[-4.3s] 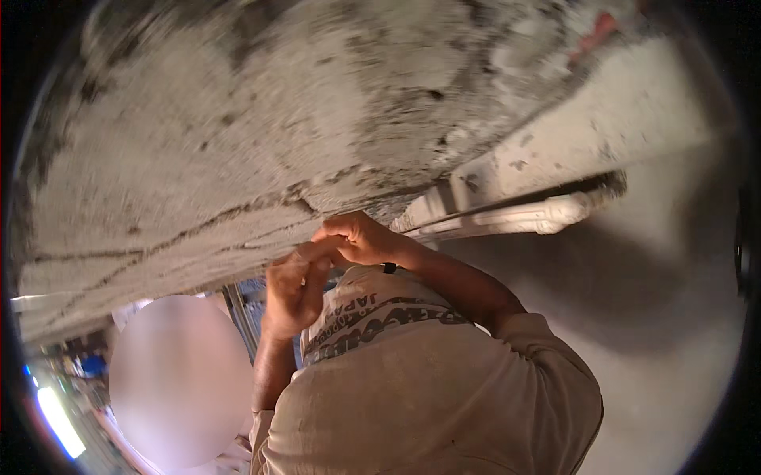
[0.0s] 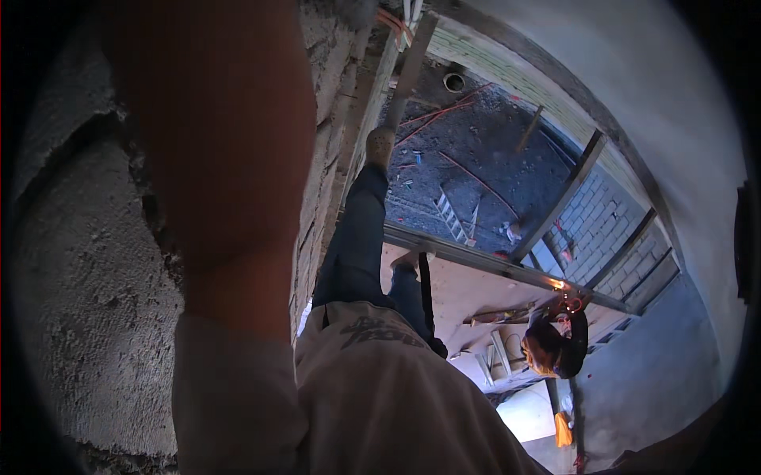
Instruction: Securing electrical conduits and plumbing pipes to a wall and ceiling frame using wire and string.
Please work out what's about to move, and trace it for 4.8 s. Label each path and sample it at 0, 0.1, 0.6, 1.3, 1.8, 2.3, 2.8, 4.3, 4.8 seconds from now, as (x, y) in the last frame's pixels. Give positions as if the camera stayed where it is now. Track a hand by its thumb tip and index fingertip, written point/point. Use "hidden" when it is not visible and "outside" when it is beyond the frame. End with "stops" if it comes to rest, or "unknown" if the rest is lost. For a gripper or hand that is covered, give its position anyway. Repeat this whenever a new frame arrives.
H-shaped wooden spool with string: hidden hidden (426, 210) (478, 287) (495, 357) (515, 454) outside (491, 443) (476, 446)
right hand: (673, 93)/(669, 62) (666, 106)/(664, 77) (461, 222)/(498, 136) (538, 300)/(453, 248) (554, 360)/(486, 331) (538, 468)/(554, 471) outside (533, 456)/(542, 459) (525, 456)/(534, 457)

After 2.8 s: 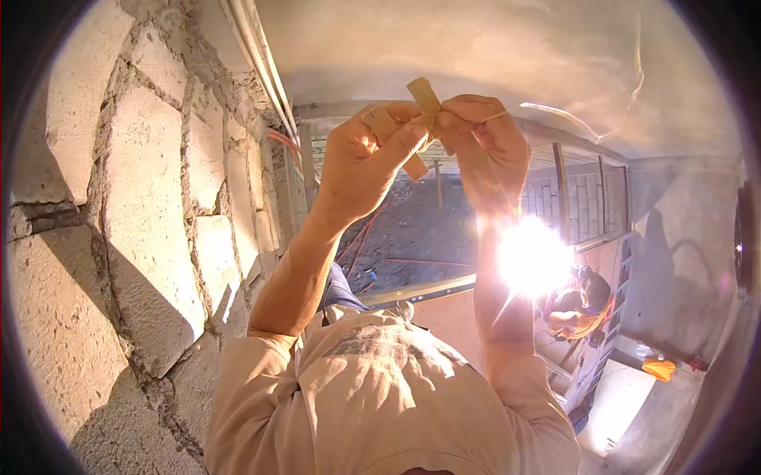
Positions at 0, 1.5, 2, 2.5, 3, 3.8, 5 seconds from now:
H-shaped wooden spool with string: (410, 126) (387, 164) (378, 171) (381, 163) (392, 170) (357, 146) (376, 158)
left hand: (420, 130)/(417, 137) (387, 162)/(387, 142) (382, 171)/(387, 149) (384, 164)/(388, 144) (393, 172)/(392, 169) (356, 140)/(363, 130) (374, 154)/(381, 145)
right hand: (445, 122)/(447, 114) (415, 135)/(425, 131) (407, 138)/(411, 131) (405, 142)/(406, 142) (419, 133)/(423, 130) (398, 146)/(399, 139) (413, 156)/(409, 142)

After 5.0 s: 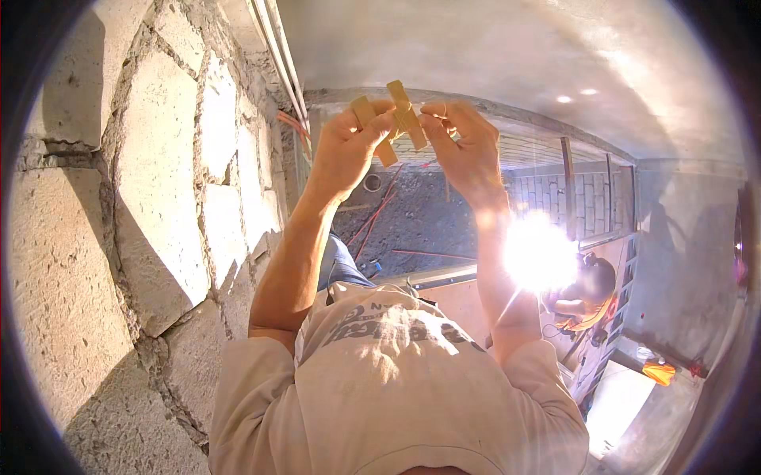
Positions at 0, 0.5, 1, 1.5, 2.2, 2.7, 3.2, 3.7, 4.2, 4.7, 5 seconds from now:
H-shaped wooden spool with string: (391, 122) (395, 127) (391, 131) (393, 129) (397, 128) (401, 119) (394, 117) (397, 109) (348, 119) (339, 153) (347, 167)
left hand: (390, 117)/(397, 111) (389, 119)/(399, 114) (389, 118)/(402, 115) (394, 118)/(401, 119) (402, 124)/(409, 128) (402, 129)/(392, 129) (394, 127)/(393, 127) (392, 121)/(391, 111) (346, 117)/(349, 116) (331, 148)/(330, 152) (344, 169)/(341, 173)
right hand: (428, 120)/(424, 108) (422, 124)/(418, 104) (421, 140)/(420, 127) (446, 120)/(437, 112) (423, 129)/(422, 128) (420, 117)/(425, 114) (405, 119)/(412, 117) (417, 107)/(424, 97) (417, 110)/(422, 99) (361, 178)/(344, 168) (353, 175)/(359, 161)

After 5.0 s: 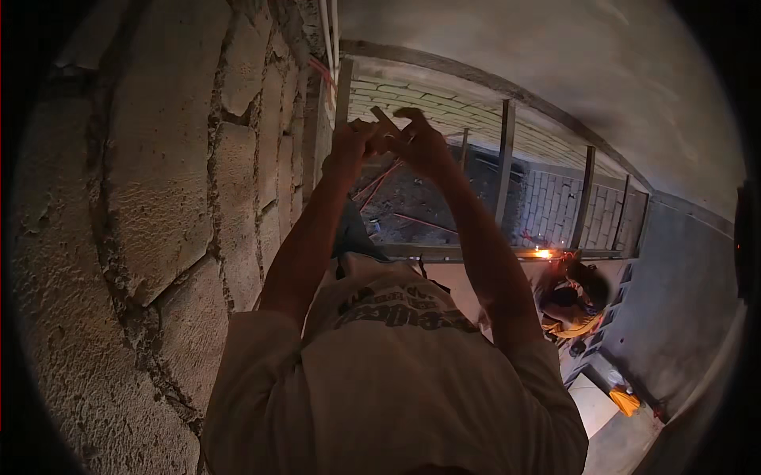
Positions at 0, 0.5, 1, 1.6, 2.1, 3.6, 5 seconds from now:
H-shaped wooden spool with string: (378, 127) (362, 128) (355, 134) (350, 153) (358, 247) (319, 139) (308, 162)
left hand: (374, 129)/(370, 133) (342, 126)/(357, 127) (341, 127)/(346, 136) (340, 139)/(345, 148) (358, 233)/(353, 240) (312, 131)/(316, 138) (294, 164)/(301, 165)
right hand: (387, 139)/(395, 124) (393, 134)/(387, 135) (370, 161)/(370, 164) (368, 196)/(363, 192) (410, 210)/(402, 216) (324, 132)/(326, 134) (335, 172)/(335, 179)

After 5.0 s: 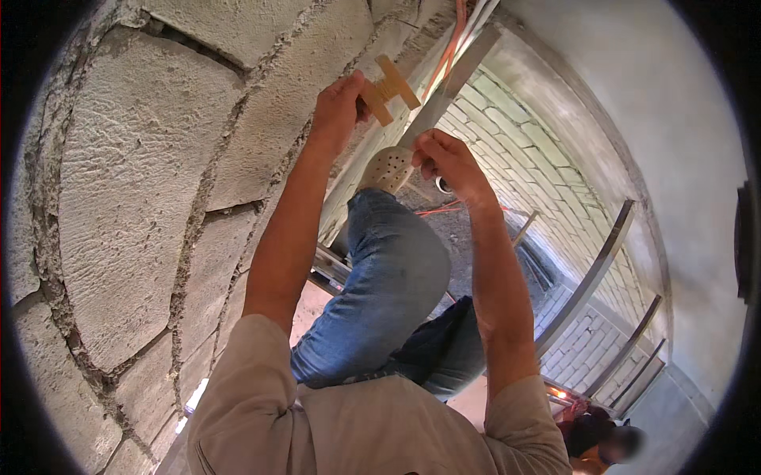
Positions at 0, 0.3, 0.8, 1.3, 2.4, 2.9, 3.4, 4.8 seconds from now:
H-shaped wooden spool with string: (386, 89) (387, 135) (387, 93) (419, 178) (466, 178) (463, 95) (473, 127) (519, 161)
left hand: (358, 74)/(370, 87) (376, 99)/(389, 113) (362, 82)/(376, 92) (436, 148)/(422, 158) (479, 126)/(475, 139) (459, 70)/(461, 92) (483, 115)/(471, 123) (521, 153)/(519, 145)
right hand: (423, 136)/(413, 150) (448, 112)/(436, 122) (432, 157)/(423, 165) (560, 123)/(536, 131) (531, 156)/(522, 159) (505, 191)/(501, 193) (581, 220)/(565, 232) (685, 272)/(664, 285)

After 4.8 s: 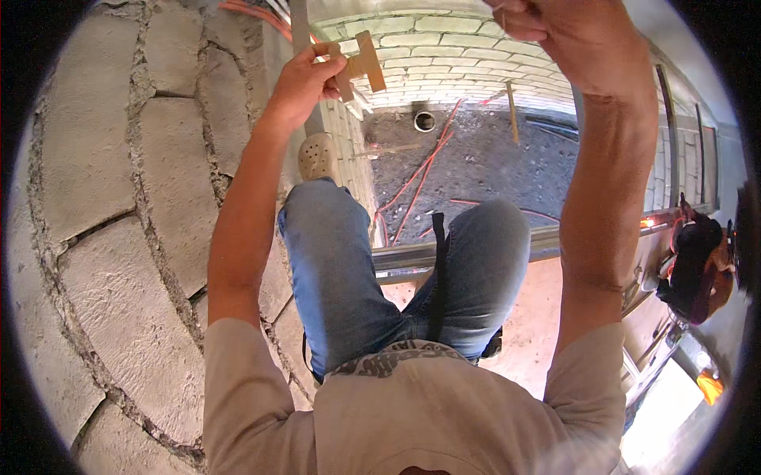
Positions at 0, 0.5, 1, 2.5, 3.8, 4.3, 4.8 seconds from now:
H-shaped wooden spool with string: (356, 65) (377, 79) (476, 72) hidden (433, 89) (434, 110) (423, 110)
left hand: (344, 60)/(344, 55) (341, 99)/(355, 80) (385, 96)/(377, 40) (384, 67)/(378, 64) (400, 38)/(402, 49) (404, 40)/(407, 51) (429, 20)/(437, 32)

